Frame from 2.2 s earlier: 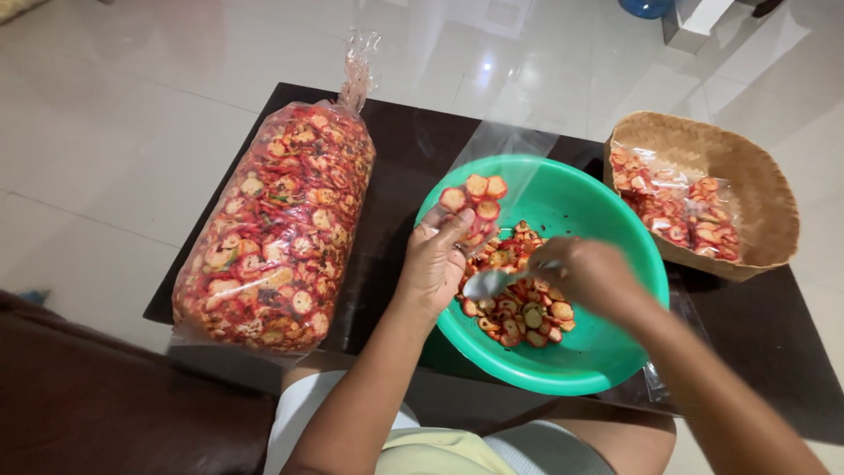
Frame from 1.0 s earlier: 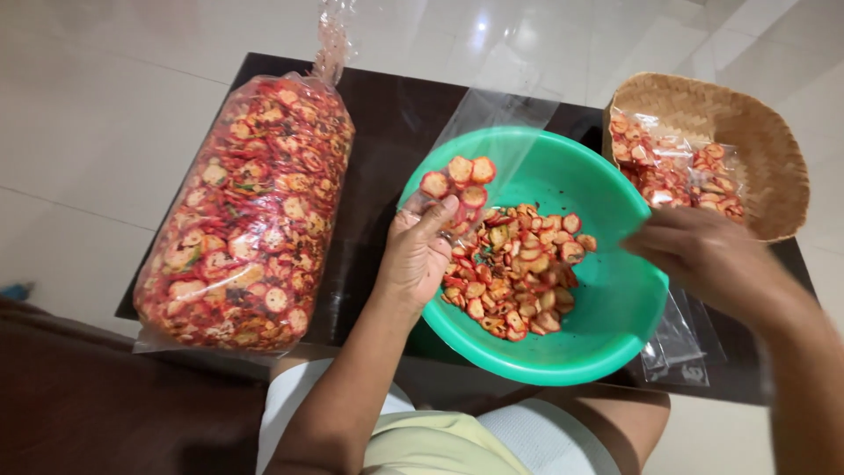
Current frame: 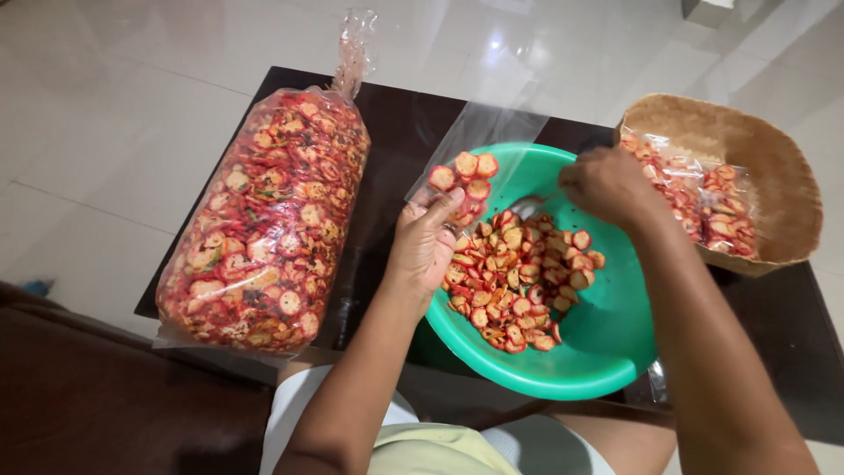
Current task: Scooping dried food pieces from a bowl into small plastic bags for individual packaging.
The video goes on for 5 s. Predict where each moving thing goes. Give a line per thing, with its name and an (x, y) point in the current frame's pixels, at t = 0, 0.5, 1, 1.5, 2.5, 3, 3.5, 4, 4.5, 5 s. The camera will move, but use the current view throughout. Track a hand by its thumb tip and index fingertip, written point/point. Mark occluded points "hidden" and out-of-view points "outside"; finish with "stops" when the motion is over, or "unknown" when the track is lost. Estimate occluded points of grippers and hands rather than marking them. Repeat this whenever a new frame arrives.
small clear plastic bag of dried food pieces: (472, 169) (473, 162) (476, 165) (477, 168) (484, 176) (537, 223) (539, 222) (539, 223) (521, 215) (492, 188)
metal spoon: (543, 199) (536, 210) (539, 200) (522, 205) (619, 190) (695, 157) (621, 199) (617, 172) (679, 123) (592, 228)
left hand: (462, 188)/(454, 176) (458, 188)/(450, 170) (464, 186)/(454, 172) (466, 185)/(458, 169) (467, 198)/(467, 180) (501, 241)/(508, 214) (500, 245)/(503, 222) (499, 246)/(499, 229) (489, 236)/(497, 215) (473, 211)/(462, 202)
right hand: (570, 187)/(568, 184) (558, 209)/(556, 200) (561, 194)/(568, 187) (534, 204)/(535, 201) (659, 187)/(650, 189) (773, 152)/(764, 150) (679, 193)/(667, 177) (680, 168)/(679, 155) (757, 124)/(753, 104) (626, 225)/(620, 224)

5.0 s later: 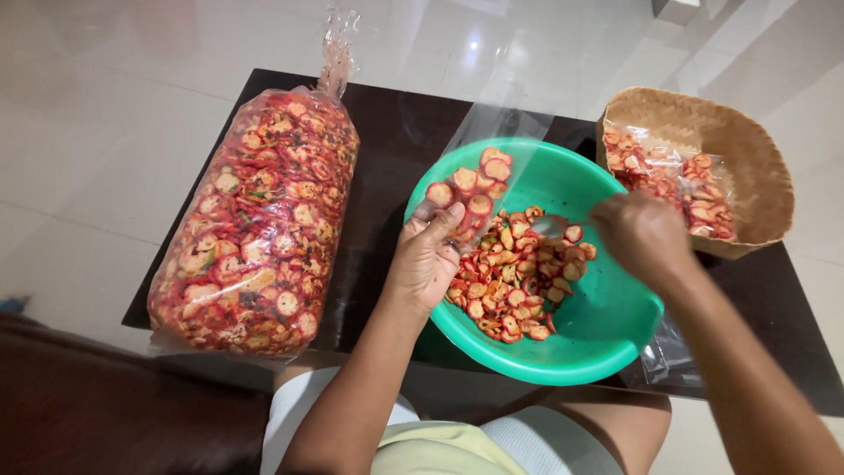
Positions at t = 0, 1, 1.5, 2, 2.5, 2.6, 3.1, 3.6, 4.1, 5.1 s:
small clear plastic bag of dried food pieces: (479, 185) (475, 188) (497, 190) (519, 207) (504, 203) (501, 204) (483, 179) (476, 182) (477, 183) (484, 191)
metal spoon: (575, 222) (515, 251) (620, 221) (649, 152) (576, 126) (573, 122) (645, 155) (562, 268) (569, 256) (577, 259)
left hand: (461, 208)/(450, 199) (461, 206)/(449, 198) (471, 220)/(469, 191) (489, 235)/(495, 203) (471, 222)/(482, 199) (470, 221)/(485, 194) (453, 212)/(456, 194) (456, 229)/(451, 204) (458, 229)/(459, 187) (456, 219)/(460, 191)
right hand: (606, 217)/(601, 216) (537, 253)/(534, 244) (666, 223)/(659, 221) (712, 147)/(708, 138) (626, 109)/(628, 104) (630, 91)/(631, 88) (735, 147)/(715, 144) (592, 266)/(595, 267) (609, 260)/(605, 257) (616, 260)/(611, 257)

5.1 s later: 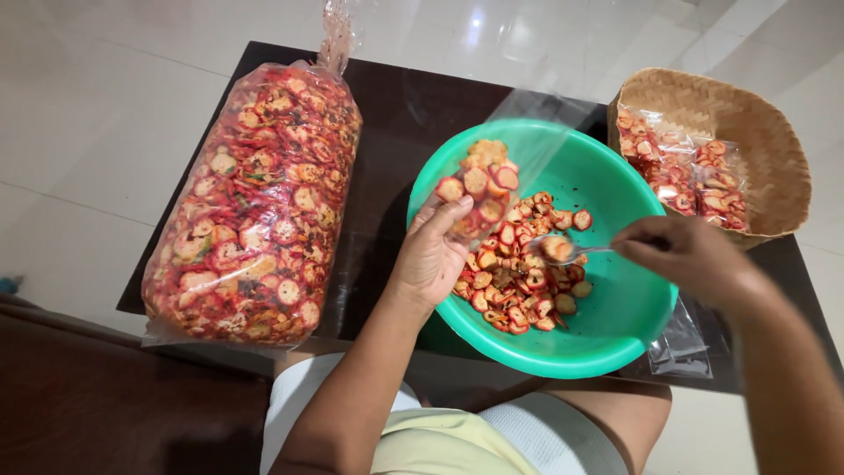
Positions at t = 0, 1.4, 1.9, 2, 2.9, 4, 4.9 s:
small clear plastic bag of dried food pieces: (494, 177) (521, 196) (490, 172) (484, 172) (491, 173) (491, 174) (552, 227)
metal spoon: (585, 249) (606, 144) (613, 199) (617, 205) (526, 243) (544, 235) (716, 167)
left hand: (464, 206)/(469, 177) (471, 206)/(484, 196) (451, 200)/(462, 179) (456, 207)/(460, 185) (472, 208)/(460, 168) (469, 209)/(459, 168) (513, 254)/(525, 209)
right hand: (627, 251)/(621, 248) (676, 130)/(674, 128) (687, 198)/(677, 193) (662, 196)/(665, 203) (564, 237)/(562, 228) (576, 237)/(571, 235) (775, 162)/(778, 162)

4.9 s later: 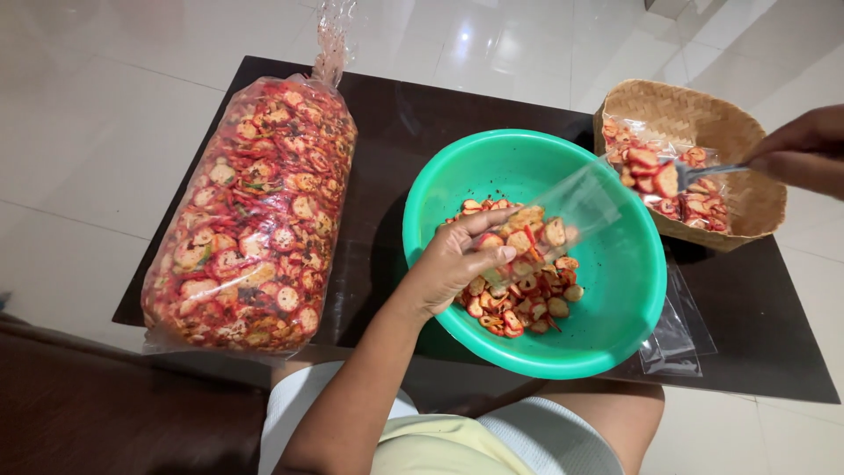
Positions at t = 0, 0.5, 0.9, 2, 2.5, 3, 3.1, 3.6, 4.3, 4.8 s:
small clear plastic bag of dried food pieces: (543, 232) (543, 238) (537, 227) (510, 207) (563, 241) (551, 236) (549, 232) (558, 242) (564, 246) (563, 254)
metal spoon: (699, 172) (630, 192) (598, 158) (554, 320) (630, 300) stops
left hand: (506, 259)/(517, 215) (508, 259)/(518, 222) (493, 245)/(511, 209) (499, 244)/(494, 195) (535, 283)/(544, 234) (519, 275)/(524, 229) (518, 272)/(521, 225) (523, 279)/(531, 231) (523, 283)/(530, 237) (526, 289)/(538, 250)
right hand: (756, 167)/(759, 167) (685, 187)/(677, 177) (664, 144)/(663, 143) (587, 374)/(568, 333) (640, 220)/(660, 143) (696, 121)/(673, 128) (643, 169)/(647, 139) (625, 187)/(611, 136) (640, 142)/(620, 143) (623, 133)/(604, 142)

